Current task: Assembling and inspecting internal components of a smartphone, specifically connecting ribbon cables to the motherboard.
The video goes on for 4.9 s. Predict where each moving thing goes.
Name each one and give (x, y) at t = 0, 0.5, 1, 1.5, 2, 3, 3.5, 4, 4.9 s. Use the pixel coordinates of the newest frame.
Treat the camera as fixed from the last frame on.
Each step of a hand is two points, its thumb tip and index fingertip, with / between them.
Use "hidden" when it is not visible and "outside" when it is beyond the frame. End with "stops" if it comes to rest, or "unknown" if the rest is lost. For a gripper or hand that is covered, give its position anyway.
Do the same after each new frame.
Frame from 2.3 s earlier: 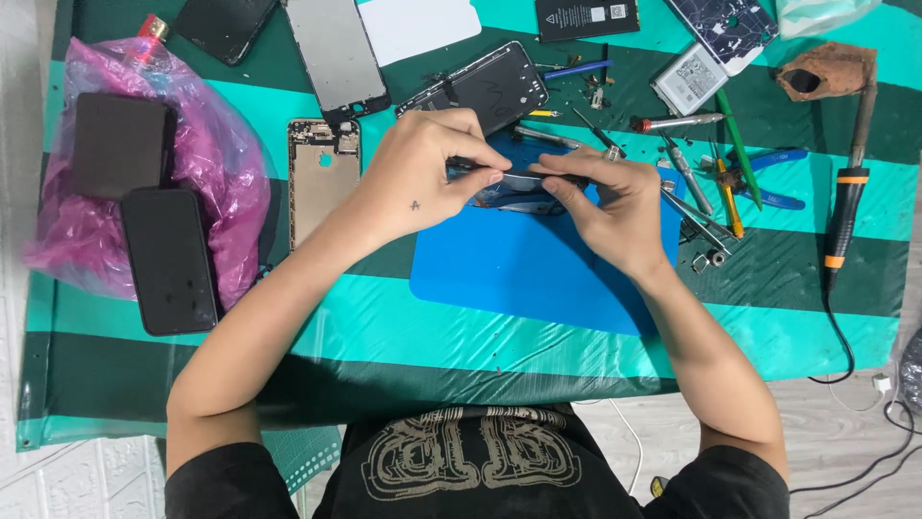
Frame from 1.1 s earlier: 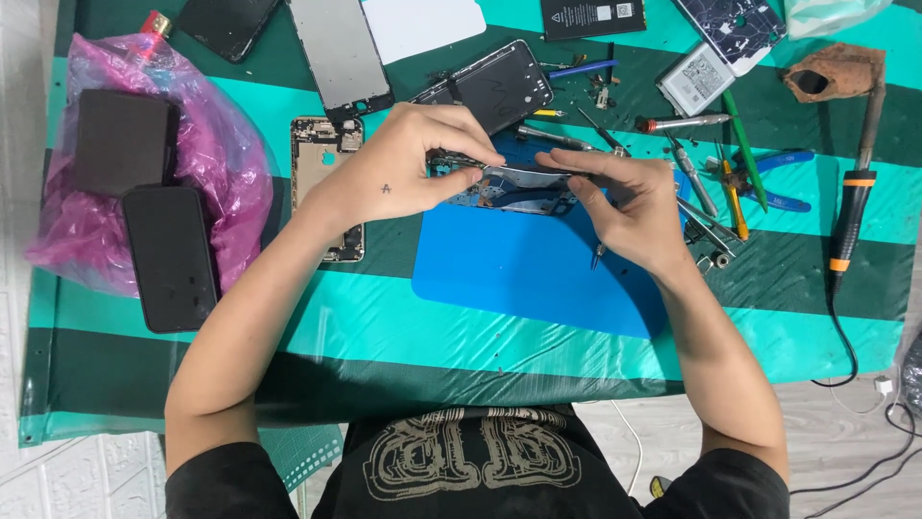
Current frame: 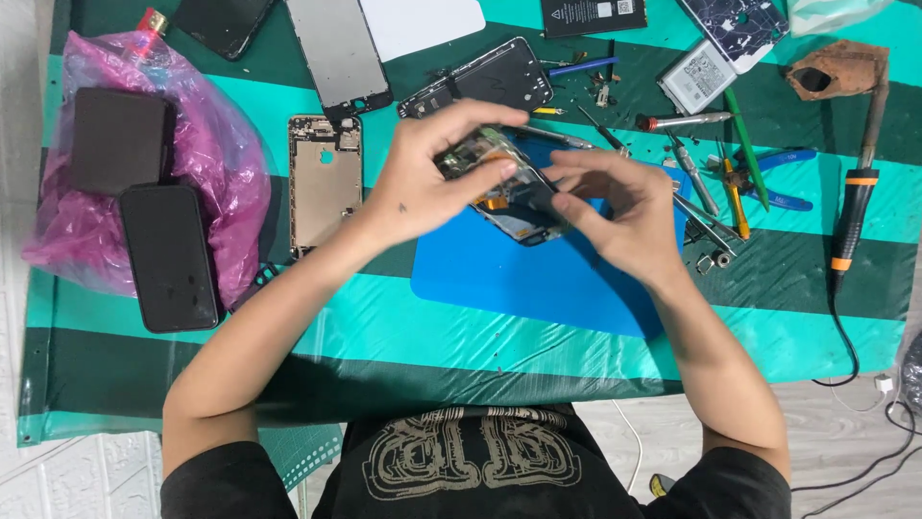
opened smartphone with exposed motherboard and ribbon cables: (509, 187) (519, 214) (519, 224) stops
left hand: (513, 164)/(523, 118) (534, 186)/(558, 140) (532, 181)/(536, 152) (531, 189)/(535, 154) (529, 188)/(539, 136) (528, 192)/(543, 158) (528, 197)/(542, 167) (533, 201)/(545, 175) (537, 207)/(544, 175)
right hand: (553, 195)/(554, 156) (553, 208)/(559, 193) (547, 215)/(554, 200) (543, 217)/(549, 204) (547, 214)/(547, 202) (545, 217)/(550, 207) (542, 216)/(536, 214) (544, 218)/(528, 214) (550, 219)/(540, 215)

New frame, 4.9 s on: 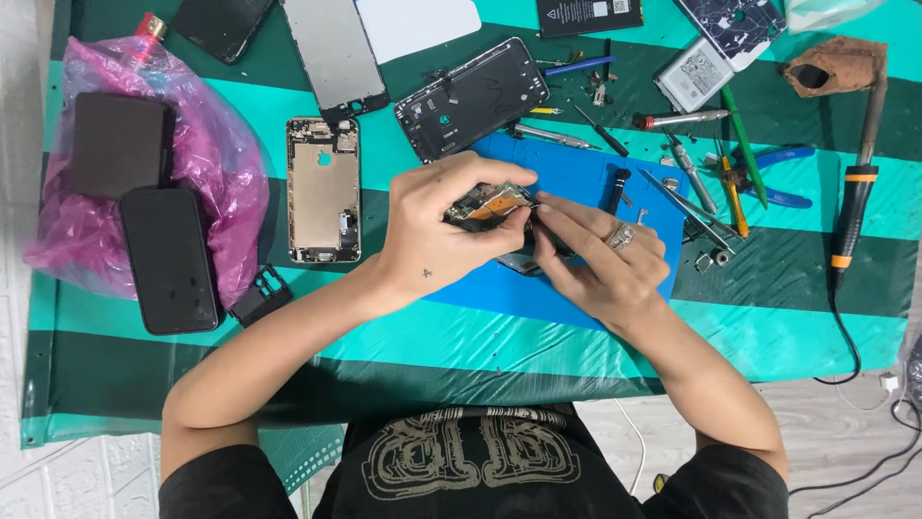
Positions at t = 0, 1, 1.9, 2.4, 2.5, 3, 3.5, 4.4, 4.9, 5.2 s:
opened smartphone with exposed motherboard and ribbon cables: (511, 223) (505, 226) (487, 194) (483, 191) (483, 191) (483, 192) (483, 191) (496, 231) (500, 238) (502, 243)
left hand: (530, 207)/(536, 174) (524, 197)/(522, 172) (476, 149)/(466, 126) (463, 137)/(455, 110) (463, 136)/(454, 112) (477, 153)/(463, 127) (464, 144)/(451, 114) (494, 193)/(530, 140) (491, 240)/(549, 157) (489, 242)/(550, 174)
right hand: (544, 218)/(534, 215) (548, 220)/(529, 202) (558, 247)/(558, 205) (558, 255)/(555, 213) (563, 250)/(557, 214) (564, 252)/(558, 223) (572, 256)/(559, 231) (529, 227)/(524, 191) (521, 242)/(522, 229) (529, 233)/(529, 228)

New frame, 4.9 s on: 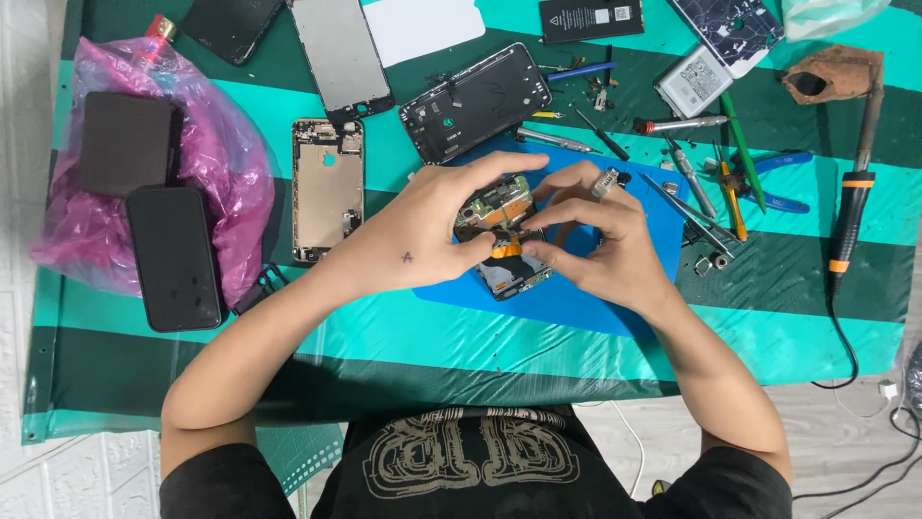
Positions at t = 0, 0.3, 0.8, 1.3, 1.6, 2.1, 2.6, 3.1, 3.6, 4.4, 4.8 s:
opened smartphone with exposed motherboard and ribbon cables: (504, 238) (506, 243) (516, 255) (516, 255) (515, 255) (515, 257) (512, 256) (511, 256) (511, 247) (543, 236) (542, 236)
left hand: (496, 239)/(554, 158) (494, 242)/(554, 175) (505, 259)/(559, 207) (527, 263)/(551, 223) (522, 254)/(541, 224) (520, 257)/(541, 233) (517, 252)/(544, 227) (511, 253)/(542, 227) (509, 241)/(525, 219) (529, 235)/(544, 244) (530, 235)/(544, 239)
right hand: (524, 243)/(526, 229) (533, 234)/(533, 229) (532, 250)/(545, 246) (532, 256)/(543, 252) (529, 256)/(540, 252) (533, 257)/(547, 239) (528, 263)/(541, 237) (524, 259)/(538, 238) (515, 265)/(524, 250) (540, 240)/(549, 252) (540, 240)/(548, 252)

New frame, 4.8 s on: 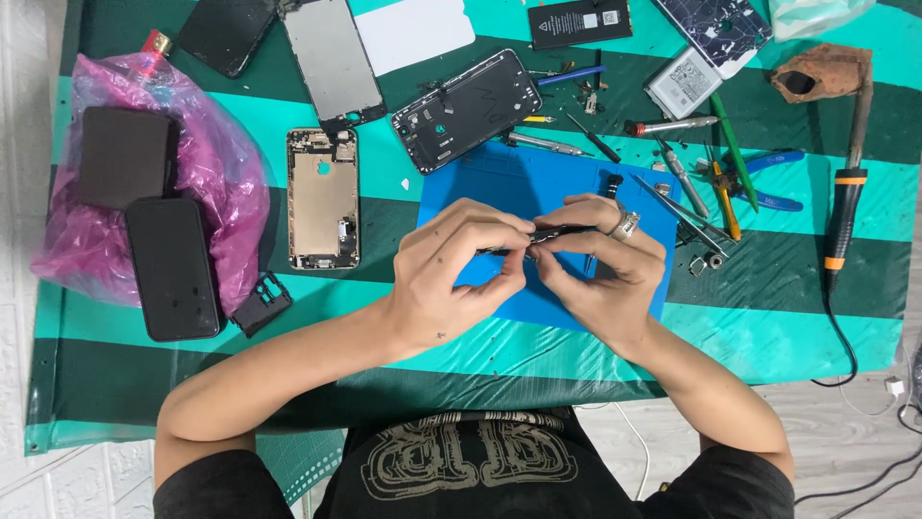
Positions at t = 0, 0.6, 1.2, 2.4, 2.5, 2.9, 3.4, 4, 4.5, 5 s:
opened smartphone with exposed motherboard and ribbon cables: (530, 239) (532, 236) (532, 240) (532, 241) (532, 241) (530, 235) (526, 232) (519, 230) (489, 242) (489, 248)
left hand: (517, 238)/(530, 242) (524, 233)/(530, 242) (527, 234)/(530, 242) (527, 238)/(529, 246) (527, 237)/(529, 245) (526, 229)/(531, 230) (531, 228)/(529, 221) (513, 219)/(511, 220) (473, 239)/(481, 236) (477, 247)/(486, 242)
right hand: (529, 243)/(538, 254) (534, 235)/(542, 249) (532, 242)/(542, 255) (528, 244)/(541, 255) (528, 243)/(540, 256) (529, 234)/(540, 252) (532, 232)/(541, 249) (524, 226)/(536, 242) (497, 239)/(503, 254) (497, 240)/(499, 258)

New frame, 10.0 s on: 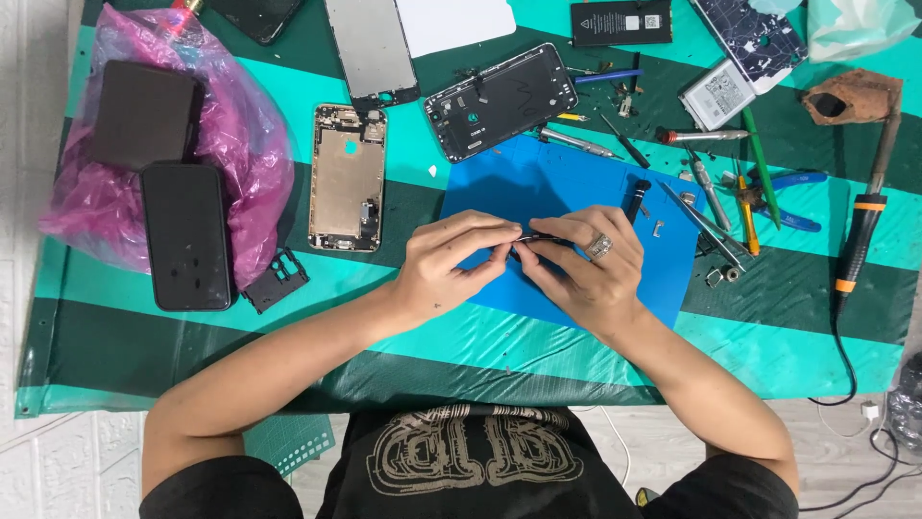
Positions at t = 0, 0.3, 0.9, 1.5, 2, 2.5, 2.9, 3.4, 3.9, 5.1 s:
left hand: (508, 236)/(524, 234) (508, 237)/(524, 234) (511, 238)/(523, 234) (511, 241)/(526, 237) (512, 233)/(525, 229) (504, 222)/(524, 209) (491, 224)/(506, 205) (494, 282)/(523, 184) (490, 268)/(533, 224) (491, 267)/(534, 217)
right hand: (519, 235)/(532, 252) (521, 235)/(533, 252) (525, 235)/(532, 251) (526, 237)/(531, 253) (525, 233)/(533, 248) (533, 227)/(542, 236) (631, 169)/(625, 182) (601, 195)/(584, 196) (556, 225)/(562, 222) (602, 227)/(569, 223)

